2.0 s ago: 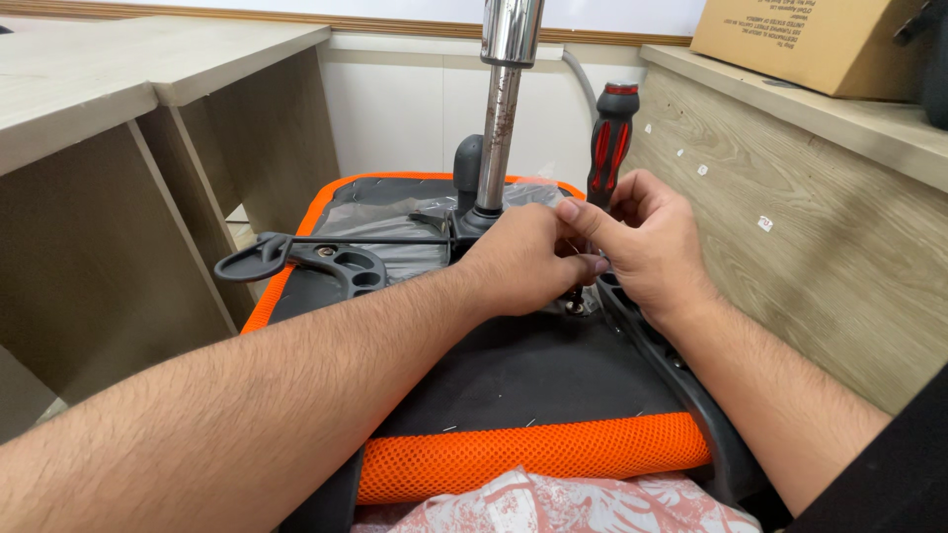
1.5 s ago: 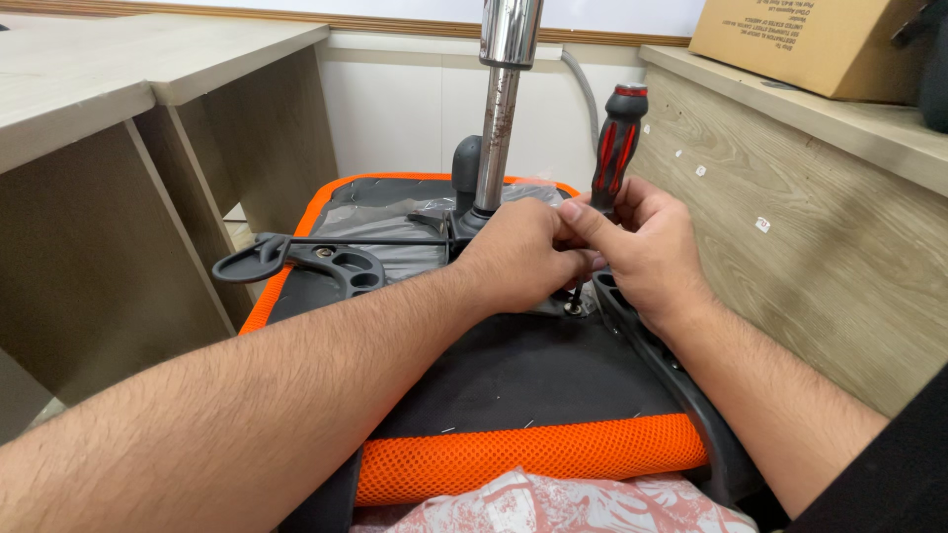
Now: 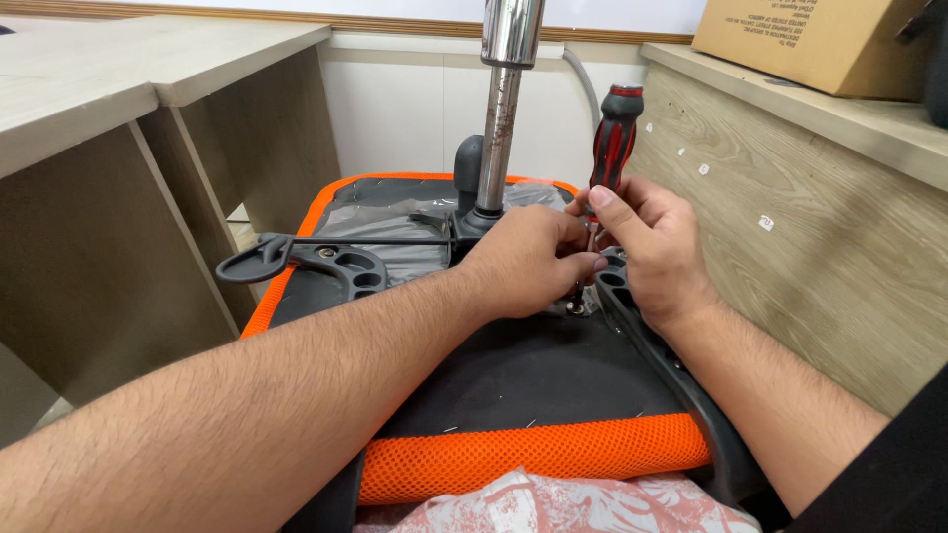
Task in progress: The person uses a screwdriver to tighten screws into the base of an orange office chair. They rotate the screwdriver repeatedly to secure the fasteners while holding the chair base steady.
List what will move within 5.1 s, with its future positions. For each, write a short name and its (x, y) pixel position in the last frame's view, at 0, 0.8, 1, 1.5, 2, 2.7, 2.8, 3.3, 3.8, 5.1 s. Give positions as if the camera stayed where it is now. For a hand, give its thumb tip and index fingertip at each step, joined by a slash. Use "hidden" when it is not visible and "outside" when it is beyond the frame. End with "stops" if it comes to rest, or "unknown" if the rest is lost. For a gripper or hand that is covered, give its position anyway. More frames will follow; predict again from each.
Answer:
red and black screwdriver: (604, 181) (599, 181) (603, 185) (602, 185) (599, 183) (608, 185) (606, 185) (601, 184) (590, 178) (582, 177)
left hand: (601, 267)/(579, 268) (596, 277)/(584, 272) (594, 279)/(581, 279) (596, 277)/(585, 275) (596, 277)/(587, 273) (589, 238)/(594, 253) (590, 241)/(594, 253) (590, 178)/(573, 183) (599, 185)/(572, 182) (590, 186)/(570, 184)
right hand: (599, 194)/(587, 205) (592, 201)/(581, 200) (578, 205)/(598, 208) (582, 203)/(584, 205) (585, 202)/(582, 204) (579, 204)/(598, 210) (585, 200)/(592, 202) (584, 198)/(603, 204) (593, 203)/(586, 199) (588, 208)/(576, 202)

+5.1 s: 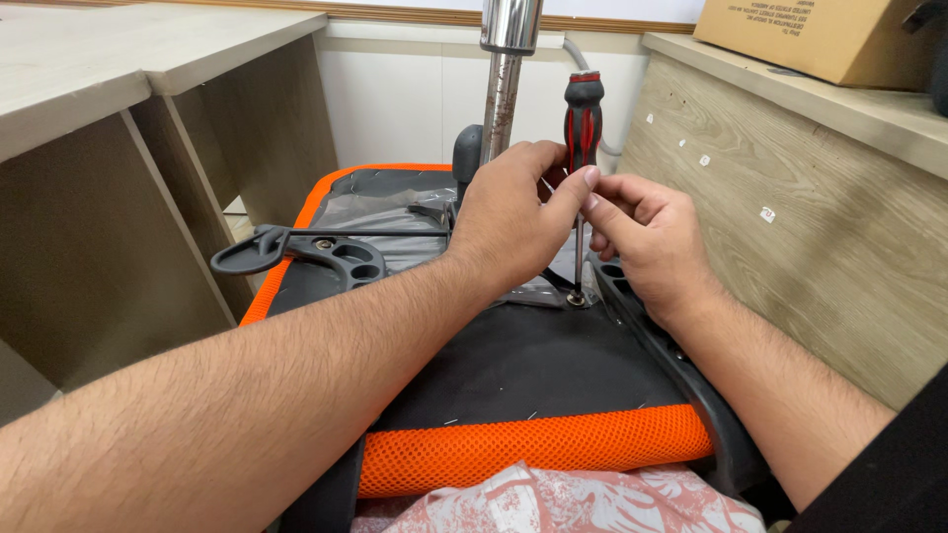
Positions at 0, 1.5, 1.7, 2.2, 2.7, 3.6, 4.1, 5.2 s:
red and black screwdriver: (581, 166) (593, 167) (593, 169) (595, 167) (593, 168) (602, 174) stops
left hand: (589, 174)/(569, 172) (596, 173)/(589, 160) (588, 178)/(587, 176) (590, 173)/(593, 144) (599, 172)/(589, 162) (620, 185)/(587, 167) (616, 185)/(585, 168) (608, 182)/(592, 167)
right hand: (587, 197)/(574, 192) (632, 175)/(600, 193) (610, 193)/(572, 215) (602, 195)/(576, 192) (593, 202)/(588, 189) (586, 199)/(594, 200) (582, 205)/(583, 202) (588, 201)/(598, 203)

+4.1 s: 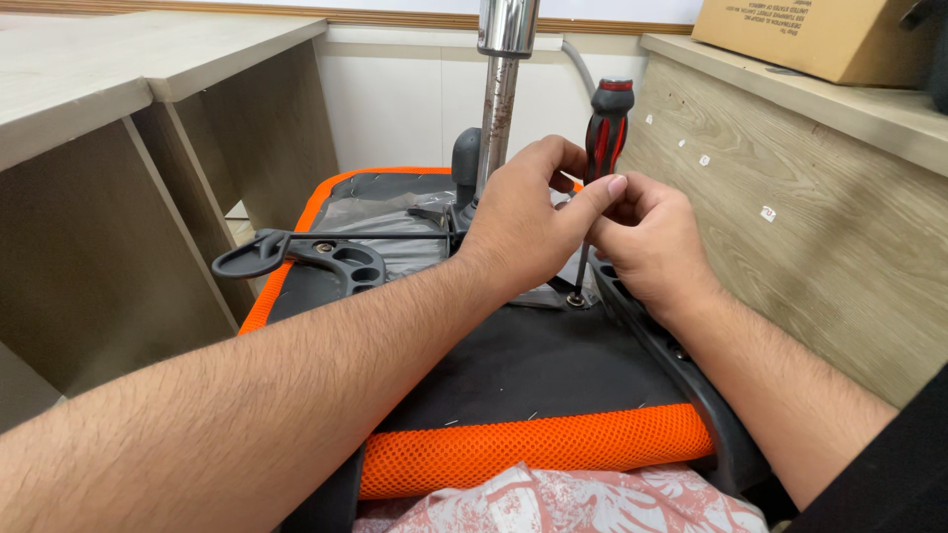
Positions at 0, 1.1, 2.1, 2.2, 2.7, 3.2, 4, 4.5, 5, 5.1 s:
left hand: (613, 186)/(582, 168) (605, 183)/(590, 167) (604, 185)/(582, 175) (603, 182)/(583, 170) (610, 188)/(582, 173) (588, 174)/(577, 163) (601, 170)/(586, 164) (615, 176)/(585, 168) (608, 182)/(585, 169) (610, 184)/(582, 167)

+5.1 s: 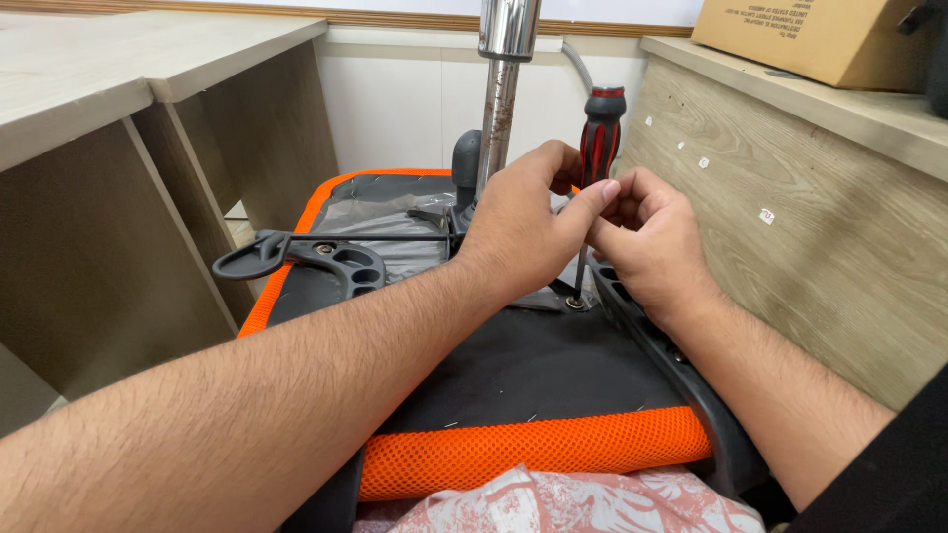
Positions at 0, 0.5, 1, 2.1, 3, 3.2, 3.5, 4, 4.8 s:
left hand: (610, 188)/(583, 171) (597, 181)/(586, 177) (611, 192)/(590, 184) (600, 187)/(578, 183) (606, 184)/(580, 187) (606, 185)/(581, 184) (599, 183)/(576, 183) (600, 184)/(577, 182) (603, 180)/(568, 185)
right hand: (583, 208)/(593, 204) (590, 204)/(573, 210) (582, 212)/(585, 199) (590, 203)/(571, 206) (575, 225)/(568, 222) (590, 216)/(572, 213) (589, 207)/(565, 208) (587, 201)/(568, 213) (582, 210)/(563, 216)

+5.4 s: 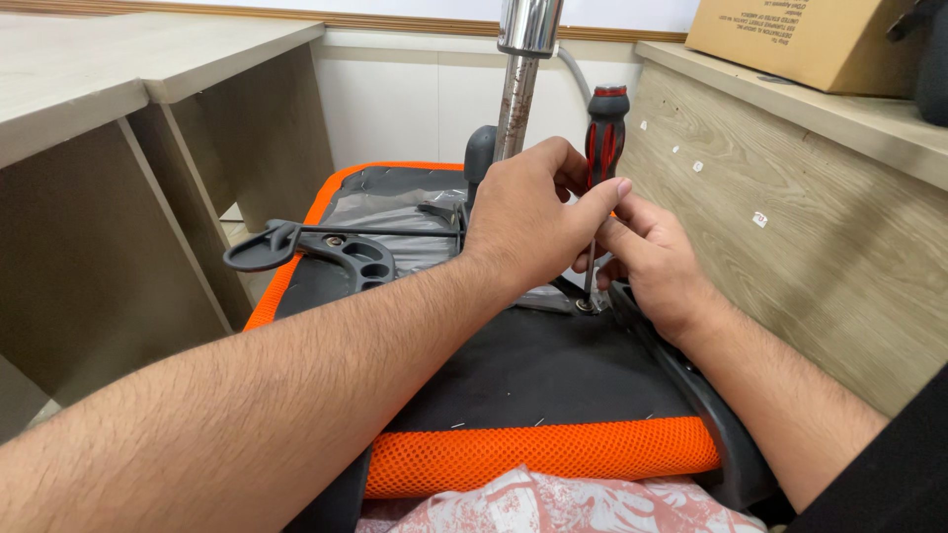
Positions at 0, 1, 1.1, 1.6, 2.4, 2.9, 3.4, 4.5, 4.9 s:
red and black screwdriver: (600, 178) (601, 186) (603, 186) (599, 186) (601, 189) (602, 187) (630, 202) (622, 188) (599, 198)
left hand: (618, 188)/(579, 188) (621, 196)/(581, 193) (620, 195)/(583, 193) (623, 195)/(580, 191) (619, 200)/(584, 200) (614, 202)/(586, 194) (629, 249)/(598, 234) (578, 307)/(581, 283) (580, 309)/(581, 288)
right hand: (598, 208)/(576, 220) (605, 220)/(579, 222) (606, 221)/(579, 225) (604, 211)/(580, 233) (597, 219)/(582, 230) (619, 215)/(588, 218) (633, 182)/(606, 186) (608, 82)/(626, 126) (547, 119)/(598, 161)

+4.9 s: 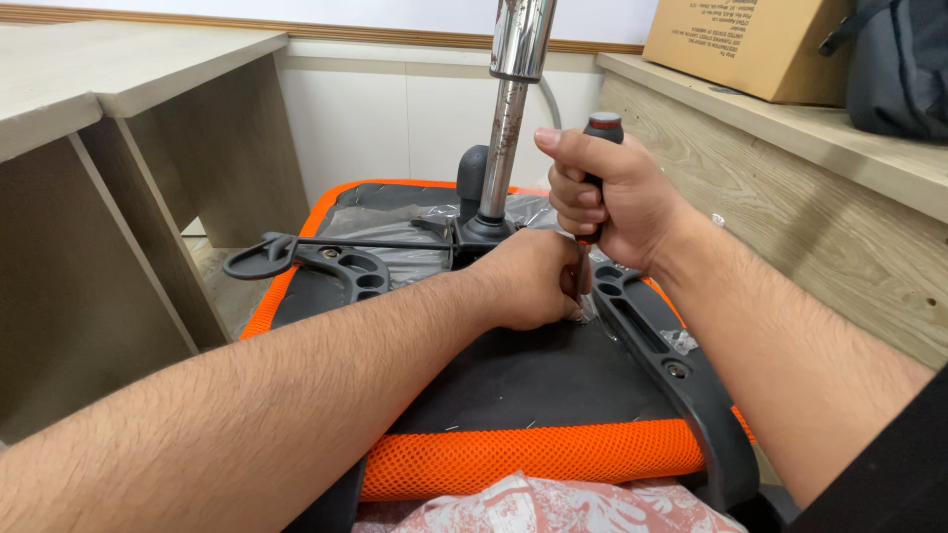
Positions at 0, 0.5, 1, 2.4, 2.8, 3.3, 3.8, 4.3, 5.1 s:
right hand: (544, 133)/(593, 172) (590, 112)/(607, 155) (552, 122)/(579, 164) (571, 99)/(563, 144) (558, 114)/(598, 152) (575, 115)/(605, 145) (570, 128)/(558, 159) (585, 111)/(616, 160) (583, 115)/(607, 150)

